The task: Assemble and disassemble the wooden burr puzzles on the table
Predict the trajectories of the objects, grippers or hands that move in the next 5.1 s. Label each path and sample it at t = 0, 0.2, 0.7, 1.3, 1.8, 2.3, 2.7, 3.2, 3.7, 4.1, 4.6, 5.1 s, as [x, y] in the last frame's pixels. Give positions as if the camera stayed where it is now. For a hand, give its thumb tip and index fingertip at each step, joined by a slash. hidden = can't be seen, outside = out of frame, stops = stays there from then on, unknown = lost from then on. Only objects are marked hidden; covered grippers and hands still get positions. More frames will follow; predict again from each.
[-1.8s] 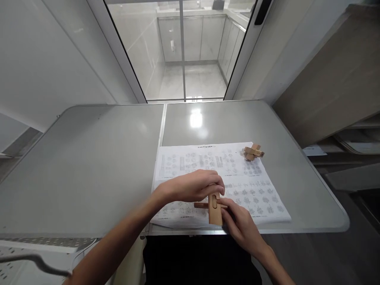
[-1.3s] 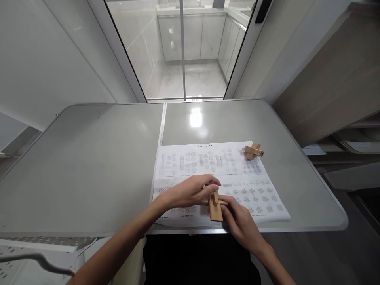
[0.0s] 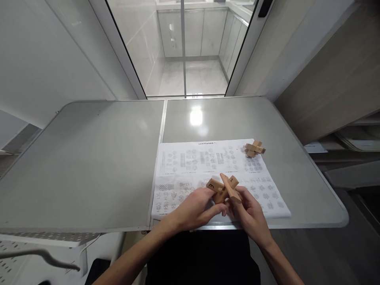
flat-slat wooden burr puzzle: [224, 189] [225, 187] [218, 188] [197, 208] [128, 222] [232, 180] [255, 169] [261, 164] stops
left hand: [226, 208]/[223, 207] [225, 202]/[224, 205] [224, 203]/[222, 204] [217, 209]/[208, 166] [185, 217]/[180, 166] [163, 190]/[165, 184] [163, 190]/[166, 187] [165, 188]/[167, 186] [164, 187]/[165, 185] stops
right hand: [231, 194]/[227, 197] [231, 191]/[227, 193] [227, 190]/[224, 192] [220, 196]/[217, 202] [201, 196]/[202, 207] [256, 178]/[259, 185] [268, 169]/[272, 176] [242, 194]/[243, 195] [225, 186]/[223, 191] [224, 186]/[222, 191] [225, 185]/[220, 180] [226, 185]/[220, 176]

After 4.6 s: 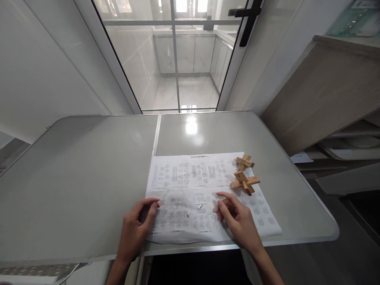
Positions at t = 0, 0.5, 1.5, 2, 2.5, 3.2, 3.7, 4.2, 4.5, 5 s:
light square-bar wooden burr puzzle: [245, 163] [245, 163] [245, 163] [245, 163] [242, 163] [239, 163] [198, 197] [186, 229] [186, 219] [181, 226]
left hand: [157, 205]/[158, 202] [157, 204]/[158, 202] [156, 207]/[158, 203] [156, 207]/[158, 204] [155, 207]/[158, 204] [155, 208]/[158, 205] [165, 217]/[168, 210] [194, 252]/[189, 212] [193, 261]/[183, 200] [193, 235]/[180, 213]
right hand: [219, 202]/[215, 196] [220, 202]/[215, 192] [221, 183]/[234, 167] [225, 177]/[239, 160] [220, 169]/[243, 154] [220, 170]/[232, 157] [206, 199]/[208, 208] [194, 229]/[190, 224] [195, 228]/[192, 220] [185, 231]/[187, 228]

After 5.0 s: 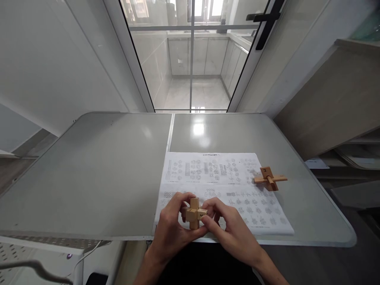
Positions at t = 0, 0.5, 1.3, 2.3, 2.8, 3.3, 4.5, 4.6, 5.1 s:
light square-bar wooden burr puzzle: [195, 214] [198, 214] [200, 220] [200, 229] [202, 228] [213, 233] [211, 235] [211, 234] [199, 215]
left hand: [207, 221]/[196, 200] [200, 224]/[200, 201] [201, 230]/[201, 207] [205, 239]/[201, 216] [204, 238]/[206, 212] [203, 234]/[221, 218] [223, 266]/[205, 220] [225, 264]/[206, 218] [210, 235]/[204, 205]
right hand: [201, 216]/[202, 214] [207, 213]/[205, 215] [205, 210]/[213, 228] [207, 230]/[207, 239] [209, 224]/[209, 237] [218, 221]/[217, 237] [222, 239]/[213, 239] [221, 235]/[213, 238] [210, 223]/[209, 230]

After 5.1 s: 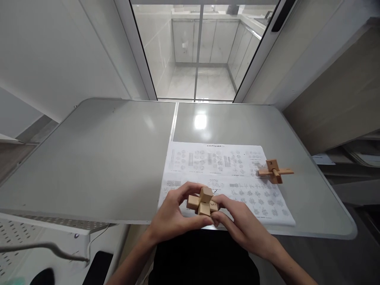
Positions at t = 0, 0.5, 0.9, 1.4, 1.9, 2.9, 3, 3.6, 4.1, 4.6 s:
light square-bar wooden burr puzzle: [202, 203] [198, 198] [197, 192] [197, 185] [186, 182] [211, 194] [211, 193] [210, 194] [211, 189] [210, 186]
left hand: [213, 221]/[208, 193] [208, 212]/[207, 194] [207, 202]/[206, 191] [202, 182]/[206, 187] [183, 167]/[194, 176] [215, 193]/[217, 201] [214, 193]/[218, 205] [208, 181]/[208, 197] [209, 186]/[199, 202] [208, 184]/[193, 191]
right hand: [213, 211]/[211, 217] [206, 207]/[213, 218] [201, 202]/[212, 213] [201, 197]/[196, 182] [210, 193]/[209, 191] [216, 188]/[215, 194] [216, 190]/[216, 193] [215, 217]/[212, 216] [222, 176]/[218, 173] [222, 177]/[218, 175]

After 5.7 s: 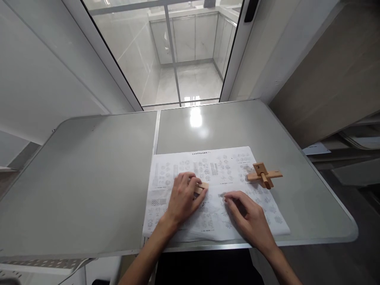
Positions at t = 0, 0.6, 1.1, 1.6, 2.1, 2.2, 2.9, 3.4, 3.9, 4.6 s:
flat-slat wooden burr puzzle: [264, 176] [264, 176] [264, 176] [264, 176] [264, 176] [264, 176] [264, 176] [264, 176] [264, 176] [232, 189]
light square-bar wooden burr puzzle: [200, 187] [159, 169] [152, 169] stops
left hand: [205, 189]/[202, 186] [167, 165]/[159, 166] [154, 162]/[148, 160] [133, 165]/[134, 168] [131, 169]/[135, 173] [131, 169]/[135, 173] [139, 178]/[131, 192] [145, 184]/[132, 200] [147, 184]/[134, 199] [160, 194]/[151, 209]
right hand: [228, 200]/[224, 201] [228, 201]/[223, 201] [228, 201]/[224, 202] [226, 201]/[223, 202] [226, 202]/[223, 203] [225, 202]/[222, 203] [227, 200]/[224, 201] [233, 196]/[229, 196] [265, 184]/[267, 184] [241, 200]/[248, 217]

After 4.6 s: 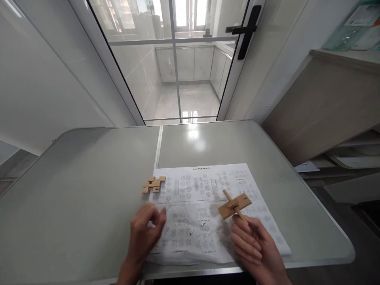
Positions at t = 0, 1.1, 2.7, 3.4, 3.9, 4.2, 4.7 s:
flat-slat wooden burr puzzle: [235, 206] [193, 241] [195, 238] [188, 250] [182, 258] [187, 252] [180, 274]
left hand: [165, 210]/[155, 226] [194, 275]/[196, 224] [161, 211]/[140, 199] [181, 255]/[182, 253] [173, 255]/[170, 258] [170, 254]/[166, 261] [156, 274]/[152, 282]
right hand: [245, 218]/[253, 236] [207, 237]/[214, 255] [208, 238]/[216, 256] [204, 246]/[216, 272] [195, 254]/[173, 245] [190, 242]/[177, 246] [184, 269]/[168, 271]

